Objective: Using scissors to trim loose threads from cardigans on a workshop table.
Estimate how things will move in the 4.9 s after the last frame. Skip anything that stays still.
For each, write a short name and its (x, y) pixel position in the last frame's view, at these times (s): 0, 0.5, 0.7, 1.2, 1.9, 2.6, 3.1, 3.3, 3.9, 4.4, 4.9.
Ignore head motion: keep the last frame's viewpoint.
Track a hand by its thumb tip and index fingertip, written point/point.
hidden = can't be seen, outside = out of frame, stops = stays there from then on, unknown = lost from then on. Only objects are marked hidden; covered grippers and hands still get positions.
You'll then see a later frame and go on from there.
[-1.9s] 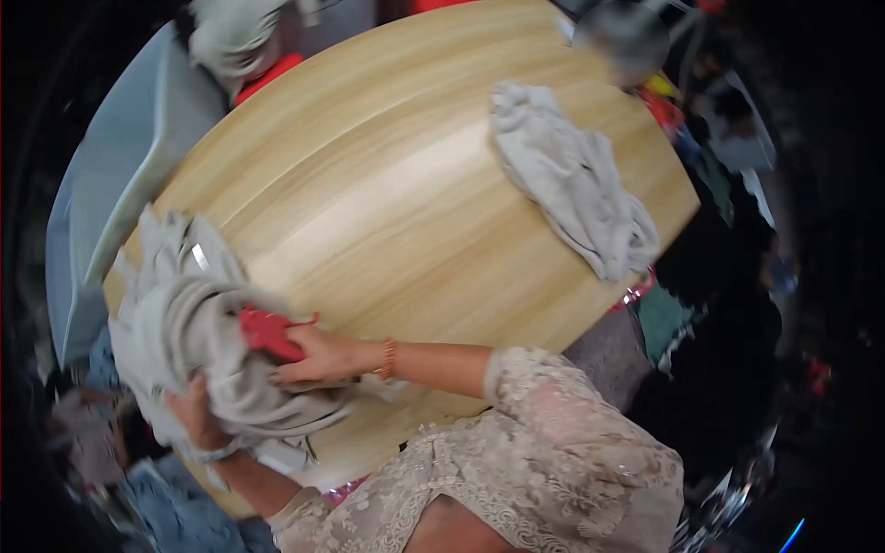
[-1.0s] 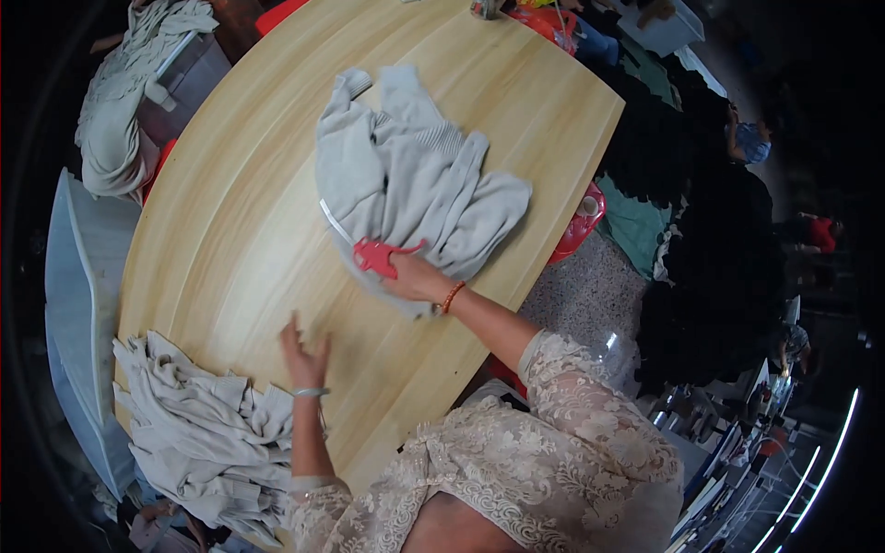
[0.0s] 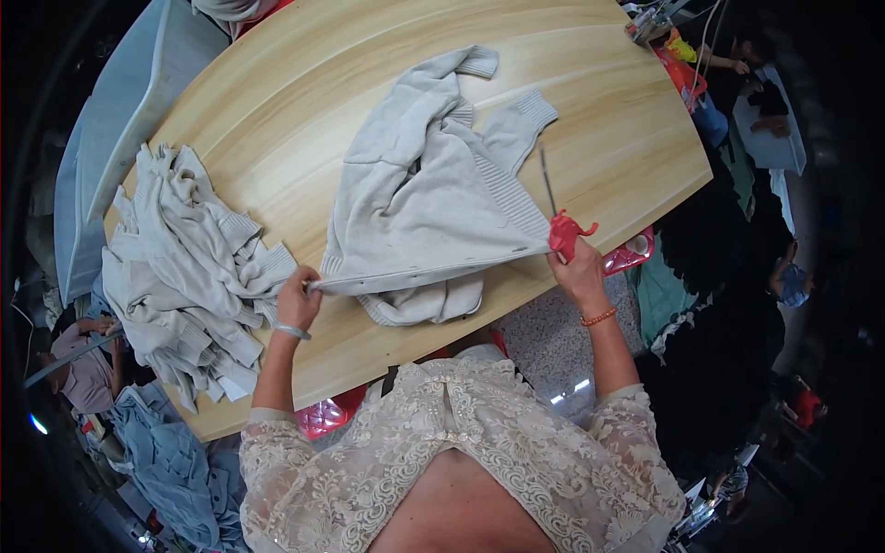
red air blow gun with metal nozzle: (563, 235) (722, 306) (529, 318) (467, 287) (404, 248) (456, 277) (460, 278) (471, 291) (470, 292) (492, 323) (500, 319)
light gray buttoned cardigan: (429, 200) (411, 155) (421, 183) (416, 190) (426, 182) (423, 182) (416, 183) (417, 185) (426, 187) stops
left hand: (315, 287)/(310, 276) (258, 65)/(245, 55) (306, 179)/(310, 166) (346, 210)/(333, 189) (337, 208)/(336, 199) (373, 239)/(371, 231) (384, 246)/(376, 227) (390, 257)/(385, 248) (381, 256)/(375, 244) (410, 285)/(408, 278) (393, 270)/(394, 260)
right hand: (549, 249)/(556, 237) (667, 294)/(676, 288) (531, 333)/(536, 322) (489, 293)/(489, 268) (412, 262)/(416, 247) (457, 289)/(465, 278) (459, 288)/(466, 275) (471, 304)/(479, 292) (472, 305)/(480, 294) (494, 336)/(504, 326) (501, 330)/(508, 320)

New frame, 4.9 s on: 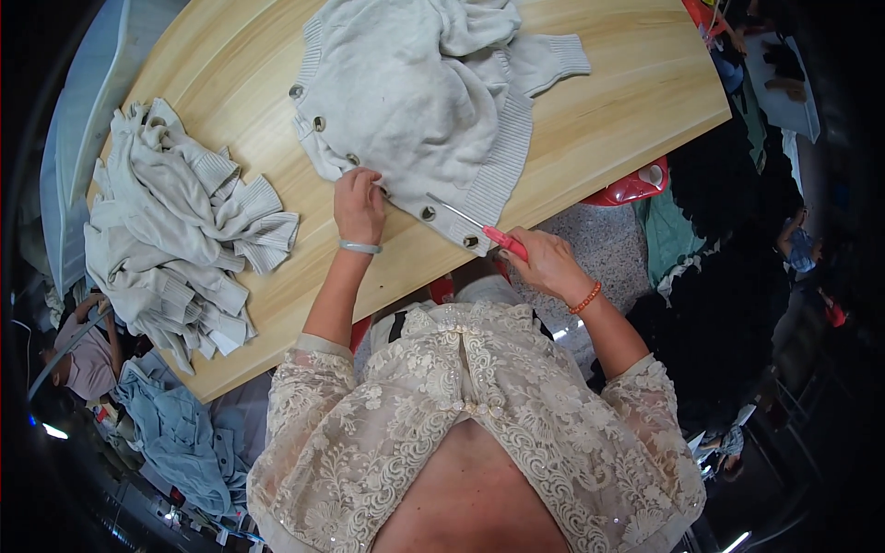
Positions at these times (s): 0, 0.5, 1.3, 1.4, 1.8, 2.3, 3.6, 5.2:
red air blow gun with metal nozzle: (505, 242) (520, 261) (546, 281) (543, 279) (549, 229) (424, 207) (538, 127) (577, 208)
light gray buttoned cardigan: (415, 100) (413, 96) (414, 101) (413, 100) (419, 92) (433, 92) (395, 183) (413, 198)
left hand: (382, 191)/(382, 178) (428, 222)/(422, 210) (465, 247)/(460, 234) (462, 245)/(456, 237) (355, 154)/(328, 147) (364, 155)/(365, 145) (298, 162)/(272, 154) (309, 143)/(299, 127)
right hand: (507, 254)/(515, 243) (521, 277)/(531, 266) (550, 293)/(558, 285) (546, 292)/(555, 283) (542, 233)/(548, 222) (412, 231)/(419, 208) (532, 149)/(545, 134) (588, 223)/(595, 214)

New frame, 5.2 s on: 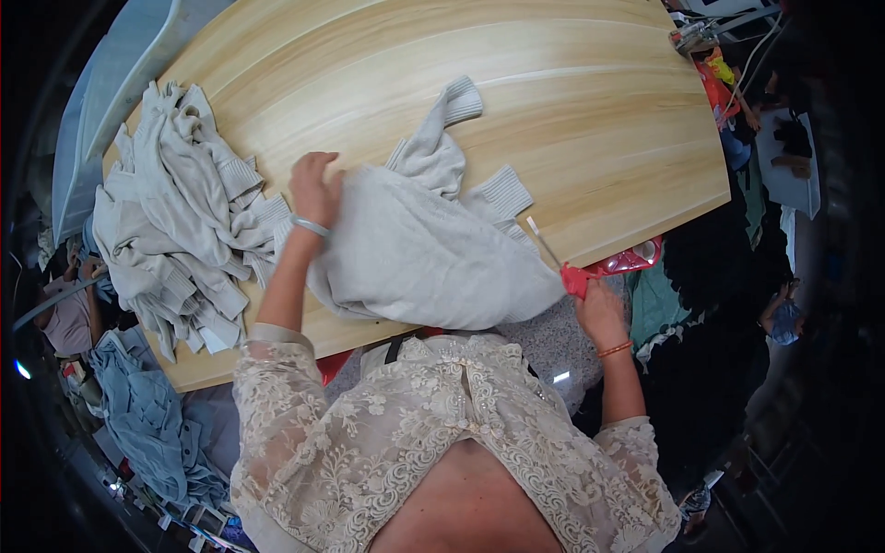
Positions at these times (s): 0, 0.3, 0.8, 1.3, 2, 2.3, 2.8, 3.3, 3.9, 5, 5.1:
red air blow gun with metal nozzle: (574, 281) (573, 273) (513, 258) (526, 268) (520, 252) (531, 262) (529, 259) (530, 278) (547, 298) (675, 237) (669, 218)
light gray buttoned cardigan: (429, 246) (412, 243) (406, 240) (406, 240) (387, 166) (396, 168) stops
light gray buttoned cardigan: hidden hidden hidden hidden hidden hidden hidden hidden (514, 53) (577, 180) (571, 176)
left hand: (344, 173)/(337, 155) (454, 247)/(443, 204) (456, 246)/(451, 211) (455, 244)/(452, 208) (441, 182)/(449, 149) (468, 209)/(474, 179) (466, 211)/(474, 182) (466, 221)/(478, 197) (489, 257)/(506, 227) (454, 273)/(463, 238) (444, 271)/(438, 232)
right hand: (581, 296)/(589, 288) (569, 283)/(579, 266) (520, 272)/(523, 256) (527, 285)/(540, 271) (521, 262)/(531, 250) (531, 275)/(542, 265) (532, 275)/(542, 269) (530, 295)/(539, 287) (549, 311)/(559, 304) (654, 234)/(657, 247) (644, 212)/(661, 229)

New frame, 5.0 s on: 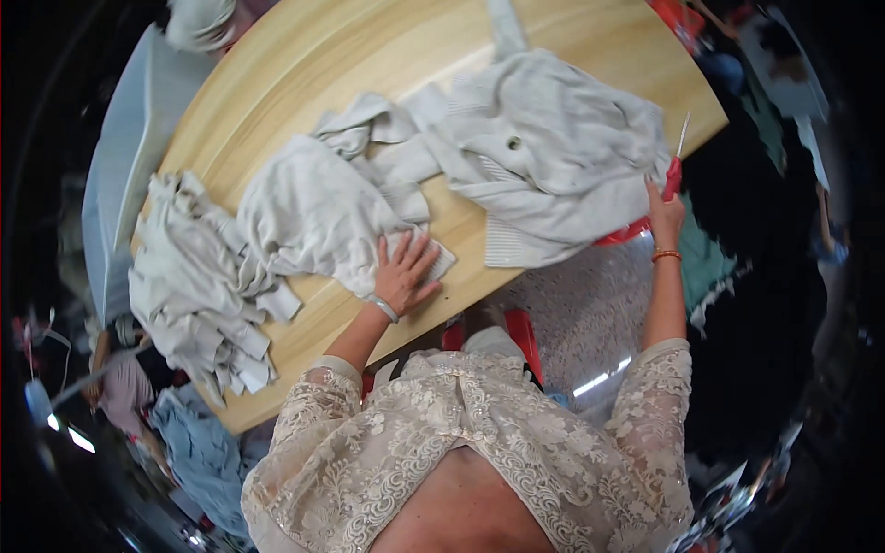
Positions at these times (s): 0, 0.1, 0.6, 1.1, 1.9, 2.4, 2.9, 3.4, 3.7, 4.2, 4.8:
red air blow gun with metal nozzle: (672, 177) (659, 159) (628, 152) (614, 160) outside (439, 150) (420, 256) (382, 334) (379, 340) (402, 243) (346, 170)
light gray buttoned cardigan: (332, 205) (332, 205) (338, 207) (192, 280) (194, 285) hidden hidden hidden hidden hidden hidden
light gray buttoned cardigan: (553, 152) (547, 150) (543, 150) (483, 175) (412, 143) (383, 153) (397, 158) (383, 175) (368, 183) (385, 184) (383, 178)
left hand: (437, 284)/(435, 248) (423, 284)/(407, 249) (339, 194)/(293, 193) (151, 311)/(124, 319) (374, 208)/(371, 187) (317, 188)/(316, 180) (360, 135)/(340, 130) (358, 167)/(323, 126) (307, 156)/(308, 147) (333, 169)/(324, 149) (337, 173)/(327, 152)
right hand: (646, 182)/(657, 195) (628, 161)/(657, 173) (608, 171)/(624, 154) (556, 207)/(570, 163) outside (429, 182)/(456, 172) (425, 280)/(426, 258) (393, 354)/(398, 337) (387, 356)/(393, 340) (406, 260)/(415, 240) (350, 184)/(362, 175)

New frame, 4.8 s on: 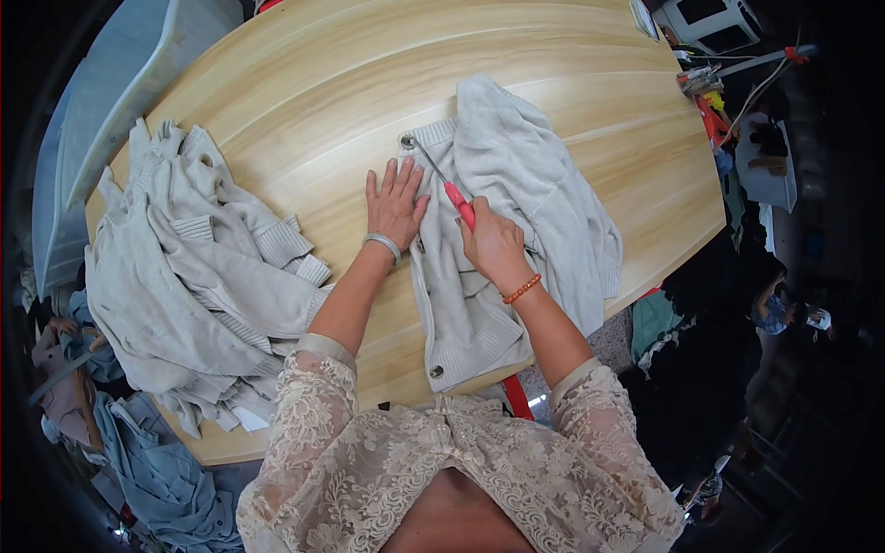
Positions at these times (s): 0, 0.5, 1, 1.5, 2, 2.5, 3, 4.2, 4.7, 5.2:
red air blow gun with metal nozzle: (459, 203) (476, 248) (475, 271) (491, 282) (440, 292) (446, 305) (447, 318) (491, 345) (496, 368) (507, 364)
light gray buttoned cardigan: (509, 228) (509, 228) (509, 228) (489, 239) (491, 232) (498, 227) (492, 232) (492, 244) (495, 238) (497, 253)
left hand: (426, 196)/(421, 168) (404, 191)/(408, 155) (420, 244)/(413, 204) (373, 285)/(371, 264) (359, 245)/(355, 236) (368, 281)/(355, 260) (361, 278)/(359, 263) (394, 319)/(393, 314) (404, 341)/(404, 331) (399, 357)/(405, 335)
right hand: (463, 221)/(477, 214) (473, 265)/(487, 257) (467, 285)/(465, 273) (493, 292)/(494, 275) (441, 308)/(450, 300) (452, 319)/(462, 307) (455, 336)/(465, 325) (501, 360)/(506, 347) (507, 383)/(514, 369) (519, 373)/(524, 362)

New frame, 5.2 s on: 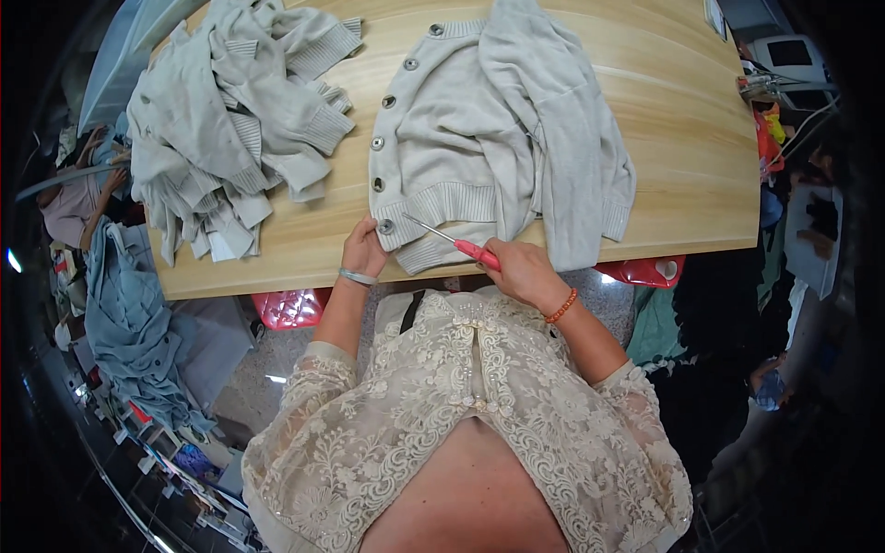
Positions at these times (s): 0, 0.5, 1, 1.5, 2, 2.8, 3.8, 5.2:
red air blow gun with metal nozzle: (476, 253) (472, 254) (464, 242) (624, 196) (610, 192) (464, 273) (543, 286) (502, 146)
light gray buttoned cardigan: (498, 138) (494, 136) (496, 136) (503, 139) (514, 137) (454, 142) (440, 147) (442, 108)
left hand: (374, 218)/(388, 202) (383, 201)/(387, 183) (403, 208)/(403, 185) (306, 194)/(291, 175) (521, 58)/(476, 37) (397, 71)/(391, 48) (467, 144)/(471, 104) unknown
right hand: (484, 267)/(494, 260) (481, 269)/(493, 262) (473, 257)/(483, 248) (612, 198)/(613, 213) (596, 204)/(606, 205) (482, 286)/(479, 272) (550, 302)/(558, 293) (501, 166)/(515, 158)

